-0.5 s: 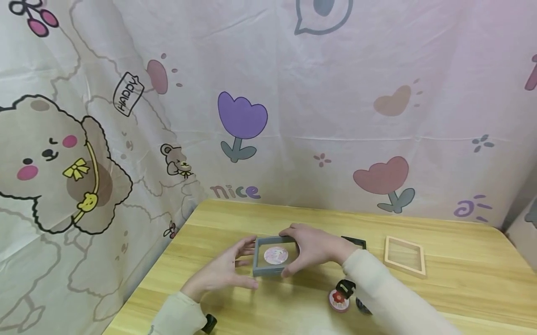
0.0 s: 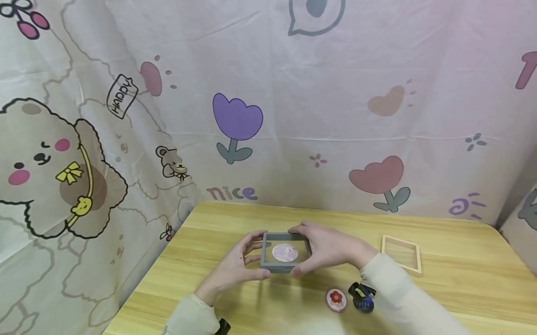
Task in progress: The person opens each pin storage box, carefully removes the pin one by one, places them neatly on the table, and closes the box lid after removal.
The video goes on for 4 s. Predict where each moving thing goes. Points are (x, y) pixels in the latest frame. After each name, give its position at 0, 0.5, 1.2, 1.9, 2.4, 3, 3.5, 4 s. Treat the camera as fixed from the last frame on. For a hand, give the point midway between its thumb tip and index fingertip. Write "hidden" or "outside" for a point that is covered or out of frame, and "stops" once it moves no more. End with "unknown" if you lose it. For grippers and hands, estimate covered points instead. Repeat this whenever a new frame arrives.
gray square display box with clear hinged lid: (285, 252) (299, 252) (310, 260) (311, 256) stops
round pale pink-lilac pin badge: (285, 252) (298, 252) (308, 260) (309, 256) stops
left hand: (263, 253) (276, 249) (284, 258) (286, 253) (286, 256) stops
right hand: (285, 254) (299, 254) (303, 262) (304, 256) (304, 256) (302, 256) (301, 254) (300, 252)

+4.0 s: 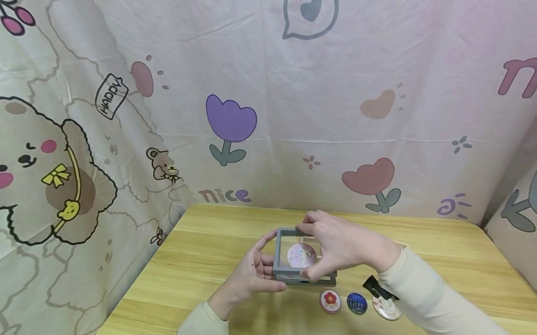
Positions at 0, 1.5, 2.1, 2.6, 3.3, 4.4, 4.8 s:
gray square display box with clear hinged lid: (303, 258) (300, 246) (298, 244) (294, 241) (292, 238) (289, 239) (286, 238)
round pale pink-lilac pin badge: (302, 257) (298, 260) (295, 259) (292, 255) (288, 252) stops
left hand: (277, 258) (272, 260) (270, 259) (268, 256) (265, 254) (262, 256) (260, 254)
right hand: (296, 253) (300, 201) (299, 199) (301, 198) (282, 256) (276, 260) (276, 259)

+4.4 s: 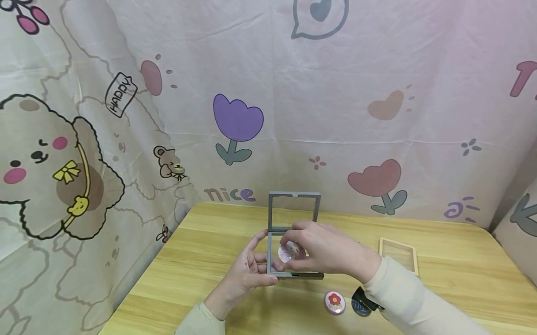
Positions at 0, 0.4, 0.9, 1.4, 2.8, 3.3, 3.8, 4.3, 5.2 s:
gray square display box with clear hinged lid: (294, 239) (292, 238) (278, 234) (264, 228) (269, 228) (273, 229) (277, 231) (292, 240) (304, 250)
round pale pink-lilac pin badge: (292, 252) (292, 251) (304, 248) (311, 260) (305, 297) stops
left hand: (268, 255) (265, 254) (254, 251) (239, 246) (245, 245) (248, 245) (252, 247) (265, 254) (278, 262)
right hand: (281, 260) (281, 259) (293, 255) (300, 267) (296, 310) (295, 310) (304, 275) (320, 223) (318, 217)

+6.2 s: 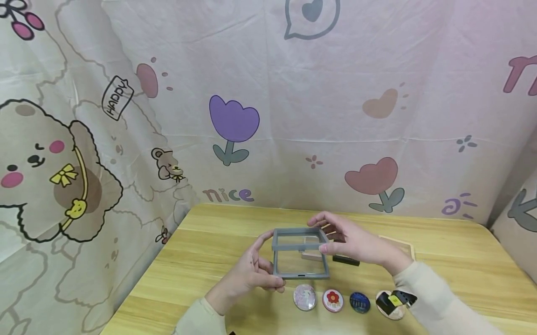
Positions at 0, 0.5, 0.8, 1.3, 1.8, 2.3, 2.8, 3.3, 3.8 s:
gray square display box with clear hinged lid: (300, 253) (297, 254) (297, 254) (299, 254) (300, 255) (301, 254) (294, 257) (281, 247) (274, 241)
left hand: (274, 256) (270, 257) (270, 252) (272, 253) (274, 254) (280, 254) (282, 260) (269, 249) (263, 243)
right hand: (309, 238) (304, 257) (306, 260) (317, 255) (319, 257) (320, 258) (311, 261) (316, 269) (324, 274)

